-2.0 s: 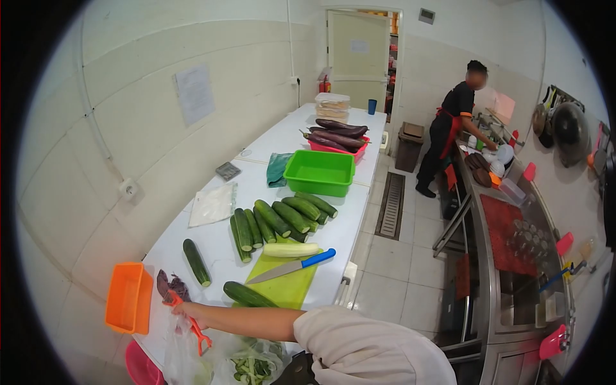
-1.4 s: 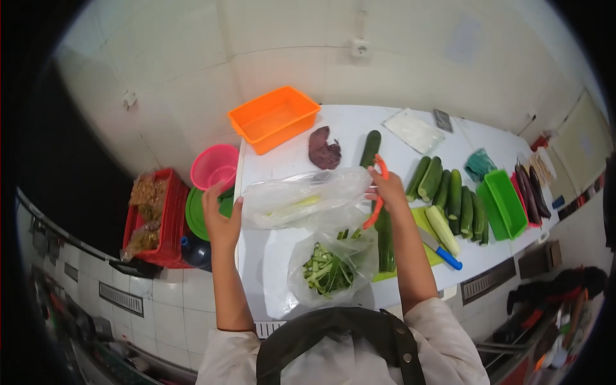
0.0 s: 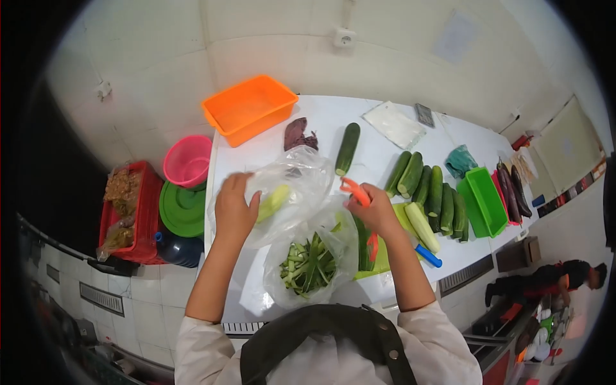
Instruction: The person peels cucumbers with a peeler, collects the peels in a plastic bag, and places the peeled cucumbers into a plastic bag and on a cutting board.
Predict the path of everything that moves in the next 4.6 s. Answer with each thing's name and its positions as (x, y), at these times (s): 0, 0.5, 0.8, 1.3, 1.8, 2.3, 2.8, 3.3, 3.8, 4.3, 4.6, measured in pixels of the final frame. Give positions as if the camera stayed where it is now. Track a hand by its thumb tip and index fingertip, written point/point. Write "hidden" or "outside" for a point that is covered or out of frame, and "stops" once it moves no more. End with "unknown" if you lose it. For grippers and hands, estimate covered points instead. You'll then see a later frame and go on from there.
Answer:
orange double-ended peeler: (367, 214) (343, 190) (340, 181) (340, 181) (340, 181) (340, 181) (340, 181) (340, 181) (346, 169) (374, 217) (378, 225)
clear plastic bag: (285, 194) (273, 197) (251, 194) (244, 193) (231, 198) (247, 197) (240, 202) (256, 180) (301, 184) (376, 237) (376, 237)
small peeled cucumber: (272, 202) (266, 205) (265, 207) (247, 203) (244, 207) (240, 208) (248, 211) (256, 189) stops
left hand: (257, 204)/(246, 177) (232, 227)/(213, 225) (230, 217)/(221, 218) (198, 204)/(202, 204) (189, 210)/(193, 206) (202, 210)/(198, 205) (223, 224)/(218, 193) (224, 198)/(224, 172) (295, 218)/(294, 195) (364, 305)/(370, 289) (369, 316)/(374, 302)
right hand: (346, 202)/(354, 198) (323, 172)/(333, 164) (281, 166)/(292, 132) (277, 160)/(280, 166) (281, 161)/(275, 163) (293, 157)/(296, 152) (274, 224)/(256, 190) (277, 181)/(270, 166) (356, 172)/(355, 166) (371, 224)/(385, 214) (372, 240)/(385, 222)

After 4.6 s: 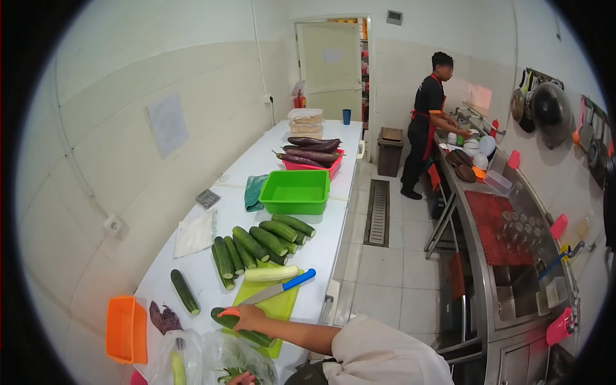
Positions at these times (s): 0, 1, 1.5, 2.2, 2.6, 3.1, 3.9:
orange double-ended peeler: (241, 314) (239, 322) (256, 313) (258, 314) (256, 303) (256, 324) (206, 384)
large cucumber: (244, 327) (218, 367) (201, 371) (189, 384) (191, 377) (203, 381) outside
left hand: outside/(249, 375) (218, 372)/(227, 368) (199, 381)/(213, 369) outside/(198, 379) outside/(196, 379) outside/(201, 376) outside
right hand: (237, 332)/(233, 312) (224, 332)/(226, 322) (247, 285)/(246, 313) (254, 294)/(245, 310) (260, 296)/(253, 302) (235, 317)/(240, 328) outside

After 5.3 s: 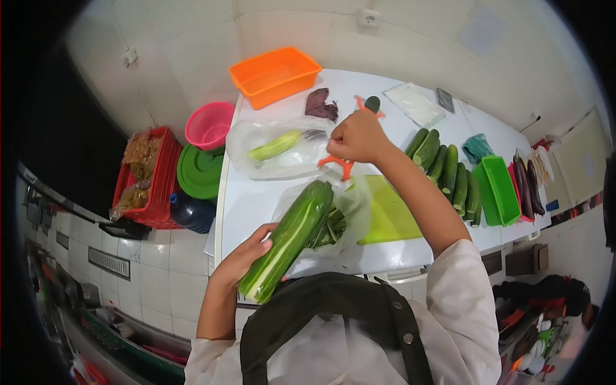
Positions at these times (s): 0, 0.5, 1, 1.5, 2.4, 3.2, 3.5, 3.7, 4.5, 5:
orange double-ended peeler: (352, 140) (327, 180) (337, 195) (341, 208) (296, 212) (363, 132) (376, 160) (387, 160) (326, 209) (374, 168)
large cucumber: (287, 241) (281, 206) (252, 203) (249, 211) (278, 202) (276, 248) (285, 241) (279, 234) (296, 207) (289, 219)
left hand: (270, 240)/(284, 230) (279, 228)/(269, 198) (253, 224)/(244, 194) (235, 228)/(250, 198) (268, 196)/(286, 195) (267, 250)/(281, 238) (284, 241)/(287, 226) (276, 233)/(279, 223) (282, 198)/(296, 193) (280, 211)/(286, 205)
right hand: (335, 143)/(346, 146) (300, 184)/(306, 161) (323, 199)/(321, 191) (342, 213)/(337, 201) (267, 242)/(287, 243) (337, 133)/(354, 140) (347, 172)/(367, 171) (351, 169)/(369, 170) (299, 228)/(320, 232) (350, 173)/(364, 182)

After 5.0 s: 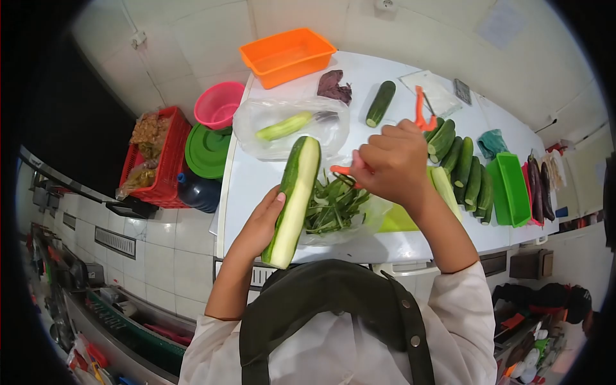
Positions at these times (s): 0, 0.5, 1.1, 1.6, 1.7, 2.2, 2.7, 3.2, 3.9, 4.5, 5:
orange double-ended peeler: (387, 152) (339, 206) (311, 216) (354, 150) (373, 137) (346, 173) (348, 197) (333, 205) (307, 217) (335, 146) (329, 176)
large cucumber: (293, 202) (297, 193) (289, 196) (282, 242) (281, 246) (299, 192) (264, 187) (283, 196) (273, 193) (268, 246) (289, 196)
left hand: (283, 193)/(291, 187) (287, 190)/(305, 183) (277, 187)/(298, 188) (275, 237)/(288, 232) (270, 242)/(285, 235) (294, 191)/(295, 179) (251, 185)/(275, 182) (274, 190)/(291, 180) (261, 183)/(278, 174) (261, 239)/(276, 221) (283, 197)/(279, 171)
right hand: (361, 156)/(376, 166) (312, 213)/(330, 225) (288, 229)/(303, 235) (335, 156)/(347, 161) (351, 141)/(361, 147) (314, 167)/(324, 157) (340, 205)/(342, 197) (299, 220)/(323, 219) (276, 237)/(294, 245) (308, 156)/(328, 159) (306, 187)/(316, 166)

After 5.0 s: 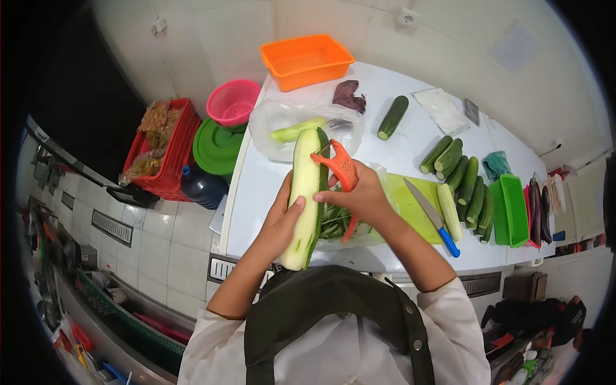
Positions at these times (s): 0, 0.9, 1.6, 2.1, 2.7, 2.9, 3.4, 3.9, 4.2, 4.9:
orange double-ended peeler: (346, 183) (352, 213) (392, 176) (360, 216) (334, 227) (327, 224) (327, 198) (354, 162) (380, 156) (416, 175)
large cucumber: (306, 198) (300, 195) (292, 205) (302, 200) (294, 202) (291, 204) (279, 255) (285, 239) (286, 244) (310, 221)
left hand: (302, 199)/(298, 174) (288, 180)/(305, 172) (284, 190)/(291, 178) (294, 187)/(315, 186) (282, 188)/(308, 189) (280, 190)/(302, 189) (295, 230)/(314, 220) (279, 227)/(299, 220) (273, 236)/(296, 230) (321, 237)/(311, 199)
right hand: (324, 191)/(335, 172) (321, 217)/(344, 227) (359, 181)/(377, 194) (332, 220)/(354, 232) (297, 241)/(314, 248) (293, 239)/(311, 247) (303, 207)/(324, 211) (333, 163)/(351, 171) (356, 153)/(370, 161) (388, 165)/(402, 177)

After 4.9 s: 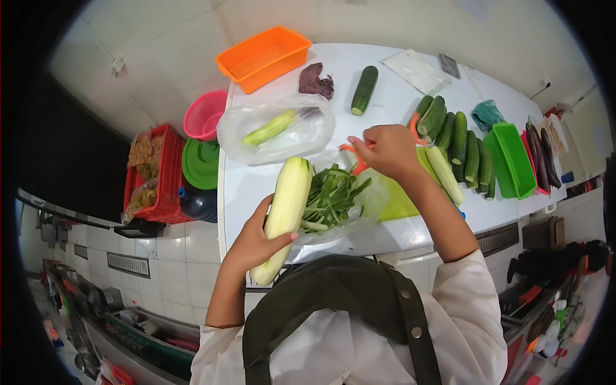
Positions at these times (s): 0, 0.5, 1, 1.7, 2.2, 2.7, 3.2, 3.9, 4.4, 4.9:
orange double-ended peeler: (387, 146) (372, 150) (368, 172) (361, 189) (366, 189) (337, 213) (317, 217) (321, 144) (322, 168) (345, 183)
large cucumber: (283, 220) (279, 250) (265, 220) (277, 197) (296, 192) (290, 196) (281, 198) (268, 242) (273, 203) (267, 200)
left hand: (296, 236)/(281, 198) (278, 280)/(284, 229) (254, 224)/(276, 206) (298, 201)/(282, 180) (316, 193)/(299, 174) (273, 170)/(299, 176) (261, 173)/(283, 173) (264, 215)/(279, 198) (265, 190)/(263, 163) (273, 199)/(270, 174)
right hand: (353, 143)/(372, 152) (347, 155)/(362, 158) (344, 161)/(358, 173) (333, 178)/(349, 190) (335, 179)/(353, 194) (308, 227)/(328, 233) (288, 239)/(307, 244) (298, 153)/(316, 153) (295, 173)/(302, 153) (330, 195)/(336, 182)

